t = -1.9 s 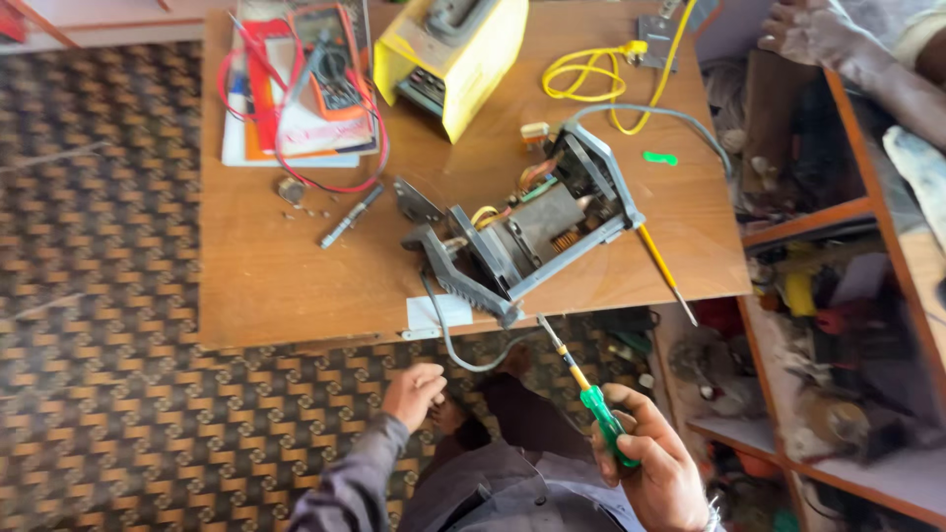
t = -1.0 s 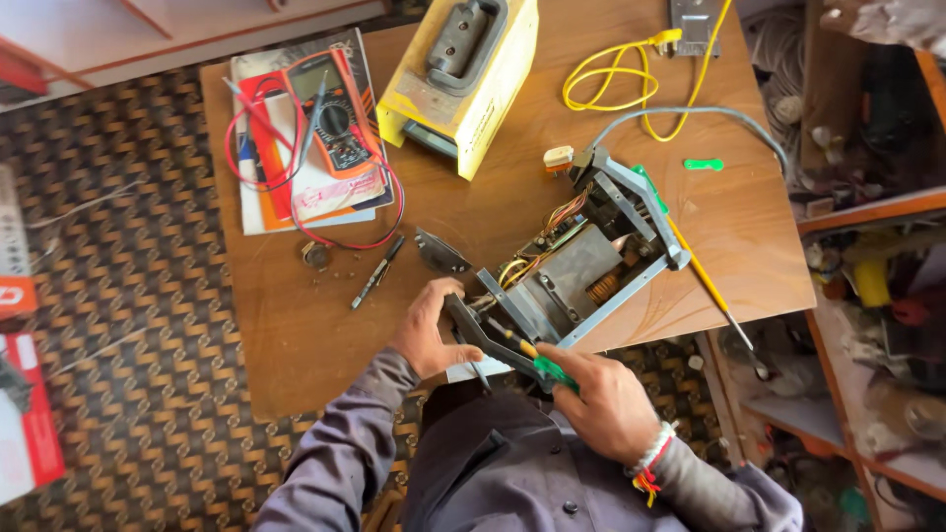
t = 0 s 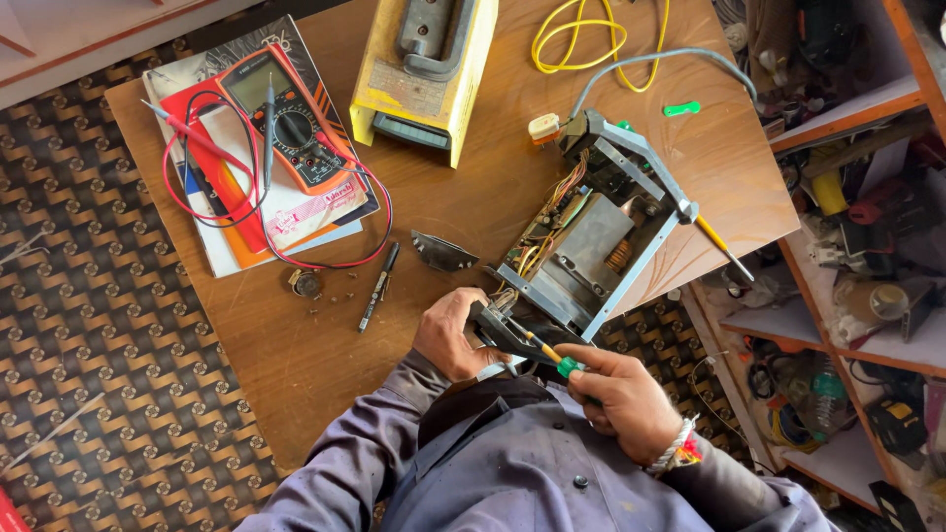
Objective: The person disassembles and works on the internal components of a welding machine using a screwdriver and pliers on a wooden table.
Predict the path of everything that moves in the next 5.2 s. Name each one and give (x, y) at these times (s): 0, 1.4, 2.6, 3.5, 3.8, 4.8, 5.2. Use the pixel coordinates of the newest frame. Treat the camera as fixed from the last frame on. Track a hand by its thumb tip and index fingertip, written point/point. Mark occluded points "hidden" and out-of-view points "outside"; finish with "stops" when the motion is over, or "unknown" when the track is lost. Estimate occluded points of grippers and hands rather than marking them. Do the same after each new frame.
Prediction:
short green-handled screwdriver: (563, 365) (564, 374) (560, 375) (580, 360) (584, 357) (598, 354) (597, 347)
dark vented plastic end panel: (517, 340) (516, 346) (529, 342) (543, 335) (540, 333) (536, 346) (534, 349)
left hand: (515, 359)/(484, 302) (516, 362)/(487, 308) (522, 360)/(490, 305) (531, 360)/(501, 305) (522, 346)/(501, 308) (503, 303)/(494, 310) (498, 322)/(494, 314)
right hand: (572, 377)/(552, 351) (571, 394)/(553, 363) (565, 391)/(551, 363) (585, 378)/(571, 352) (594, 374)/(574, 347) (601, 376)/(600, 346) (599, 365)/(605, 346)

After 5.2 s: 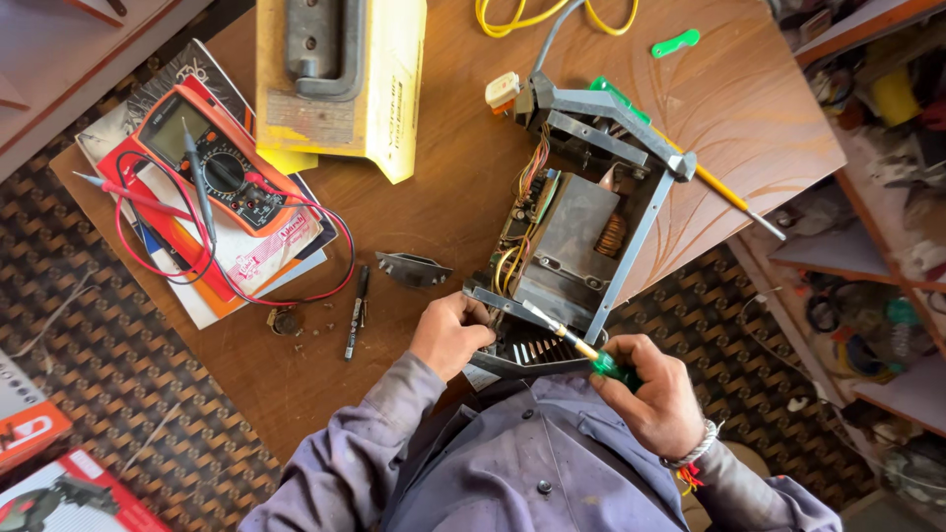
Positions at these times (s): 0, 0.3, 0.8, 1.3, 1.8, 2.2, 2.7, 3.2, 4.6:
short green-handled screwdriver: (596, 358) (610, 339) (622, 337) (612, 311) (567, 372) (551, 382) (577, 413) (547, 418) (528, 419)
open welding machine chassis: (576, 228) (580, 224) (585, 223) (582, 224) (551, 250) (565, 252) stops
dark vented plastic end panel: (535, 355) (530, 359) (535, 358) (534, 353) (520, 381) (522, 378) (530, 376) stops
left hand: (489, 335)/(484, 326) (483, 330)/(479, 321) (482, 319)/(479, 316) (474, 322)/(475, 311) (479, 391)/(487, 332) (488, 338)/(490, 330) (482, 350)/(487, 336) (474, 344)/(483, 337) (470, 324)/(471, 325)
right hand: (598, 380)/(606, 355) (607, 363)/(613, 343) (619, 358)/(619, 343) (599, 335)/(604, 330) (556, 392)/(555, 361) (534, 396)/(543, 378) (568, 436)/(574, 391) (550, 443)/(539, 395) (527, 439)/(535, 396)

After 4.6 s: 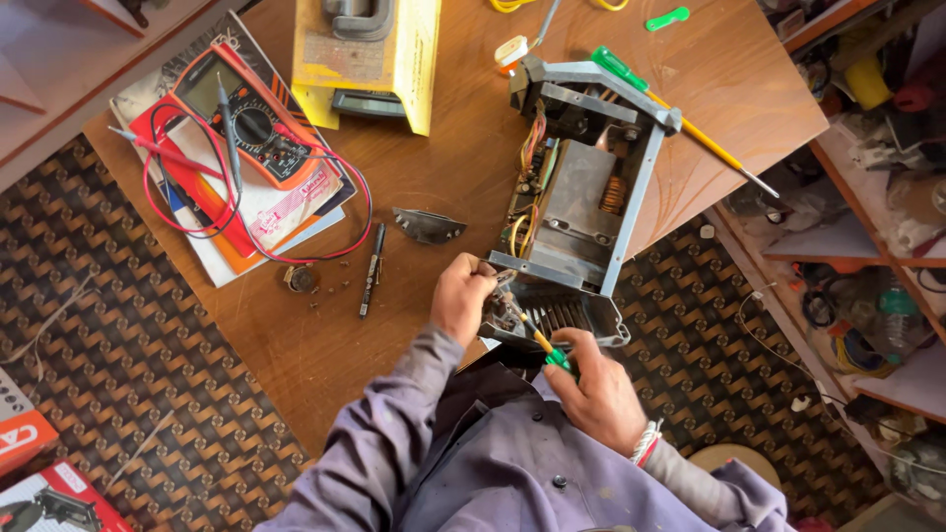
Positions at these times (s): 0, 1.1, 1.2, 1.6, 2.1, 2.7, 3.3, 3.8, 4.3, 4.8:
short green-handled screwdriver: (551, 352) (543, 338) (540, 339) (521, 345) (540, 349) (564, 371) (543, 340) (529, 342) (548, 339) (554, 344)
open welding machine chassis: (579, 189) (579, 189) (579, 189) (567, 176) (562, 178) (569, 174) (571, 165) stops
dark vented plastic end panel: (553, 319) (552, 312) (555, 313) (558, 308) (577, 312) (560, 307) (561, 307) (563, 303) stops
left hand: (490, 276)/(490, 278) (498, 268)/(505, 280) (495, 266)/(500, 276) (489, 256)/(493, 276) (504, 273)/(514, 291) (489, 263)/(498, 287) (483, 270)/(497, 286) (482, 263)/(491, 277) (491, 264)/(506, 276) (497, 280)/(498, 273)
right hand: (552, 370)/(556, 331) (543, 355)/(545, 330) (540, 356)/(545, 333) (520, 358)/(526, 344) (538, 358)/(536, 343) (561, 387)/(567, 354) (548, 362)/(545, 323) (523, 354)/(529, 335) (545, 362)/(550, 329) (555, 363)/(554, 329)

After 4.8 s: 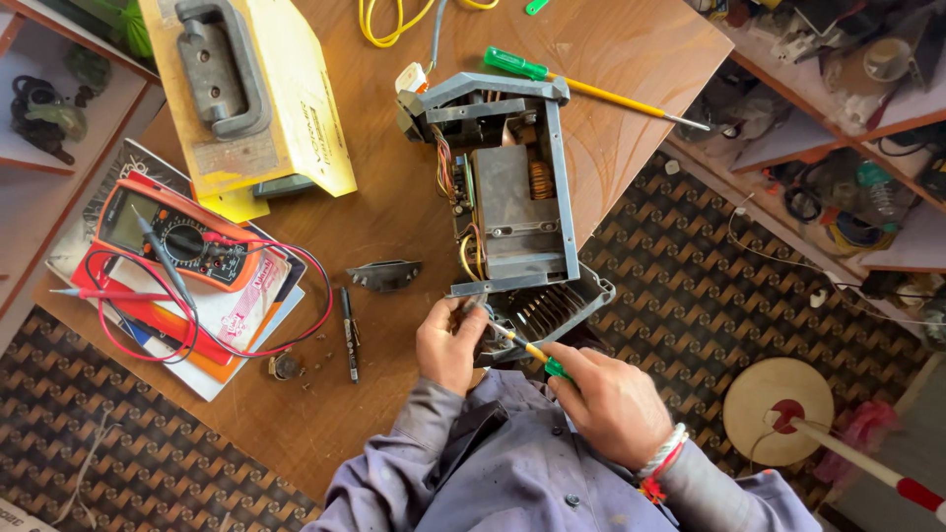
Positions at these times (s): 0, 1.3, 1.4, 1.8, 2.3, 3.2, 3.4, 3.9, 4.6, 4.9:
short green-handled screwdriver: (548, 364) (527, 365) (527, 365) (536, 349) (560, 370) (528, 344) (526, 343) (519, 352) (519, 372) (504, 381)
left hand: (479, 313)/(478, 304) (450, 308)/(470, 300) (451, 309)/(469, 297) (464, 314)/(473, 301) (485, 316)/(494, 307) (452, 305)/(474, 319) (447, 303)/(473, 312) (452, 306)/(474, 307) stops
right hand: (555, 383)/(544, 348) (533, 383)/(524, 346) (531, 384)/(527, 347) (532, 366)/(538, 343) (556, 391)/(562, 363) (537, 367)/(528, 329) (535, 366)/(527, 329) (538, 380)/(517, 335) (518, 391)/(506, 347) (496, 398)/(489, 358)

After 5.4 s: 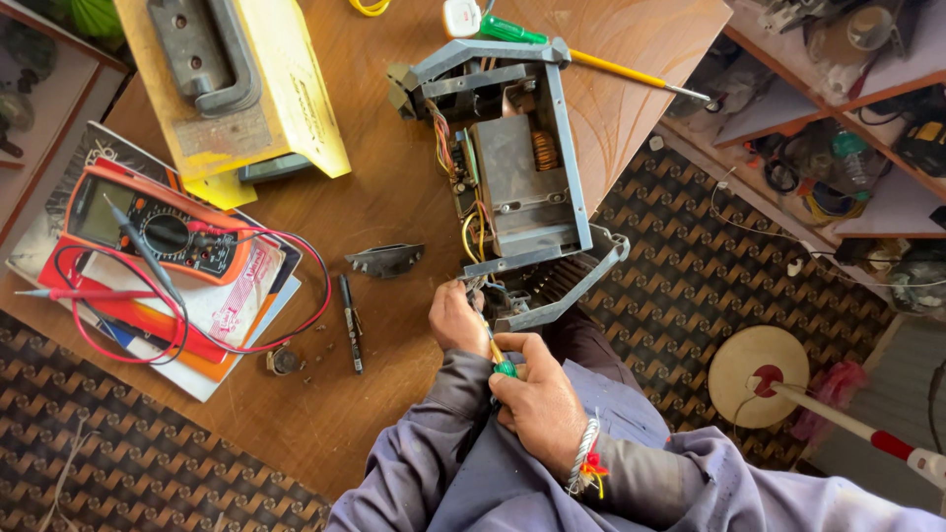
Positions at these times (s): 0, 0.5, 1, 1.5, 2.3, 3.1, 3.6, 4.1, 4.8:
short green-handled screwdriver: (503, 366) (506, 366) (511, 367) (626, 323) (565, 315) (560, 304) stops
left hand: (456, 282)/(470, 286) (455, 281)/(470, 285) (458, 285)/(474, 292) (493, 314)/(480, 292) (521, 336)/(505, 303) (508, 318)/(501, 301) (515, 317)/(502, 296) (508, 324)/(506, 299) (508, 320)/(502, 297)
right hand: (491, 382)/(491, 347) (496, 381)/(495, 346) (496, 384)/(492, 346) (598, 331)/(613, 318) (538, 334)/(556, 324) (529, 320)/(553, 314) (539, 327)/(548, 307) (541, 325)/(546, 305) (538, 318)/(555, 313)

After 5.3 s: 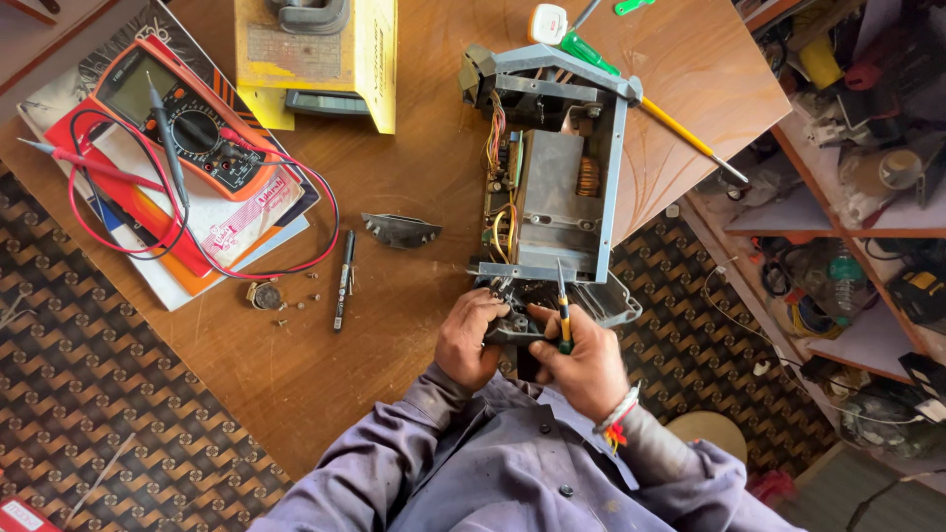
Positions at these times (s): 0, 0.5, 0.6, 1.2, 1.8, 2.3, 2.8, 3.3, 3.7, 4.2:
short green-handled screwdriver: (565, 335) (559, 336) (557, 340) (557, 366) (564, 365) (638, 210) (636, 186) stops
dark vented plastic end panel: (562, 312) (563, 312) (562, 316) (560, 343) (556, 336) (545, 330) (534, 321) (524, 326) stops
left hand: (496, 335)/(502, 307) (496, 334)/(499, 308) (497, 332)/(499, 309) (506, 339)/(508, 317) (503, 343)/(503, 315) (511, 377)/(484, 346) (619, 342)/(572, 332) (649, 307)/(558, 287) (636, 299)/(551, 285) (624, 297)/(547, 291)
right hand: (536, 344)/(555, 341) (533, 351)/(531, 321) (532, 351)/(538, 332) (538, 370)/(539, 341) (540, 372)/(554, 358) (628, 226)/(633, 186) (646, 269)/(643, 244) (654, 284)/(650, 263) (655, 279)/(650, 260) (661, 271)/(656, 253)

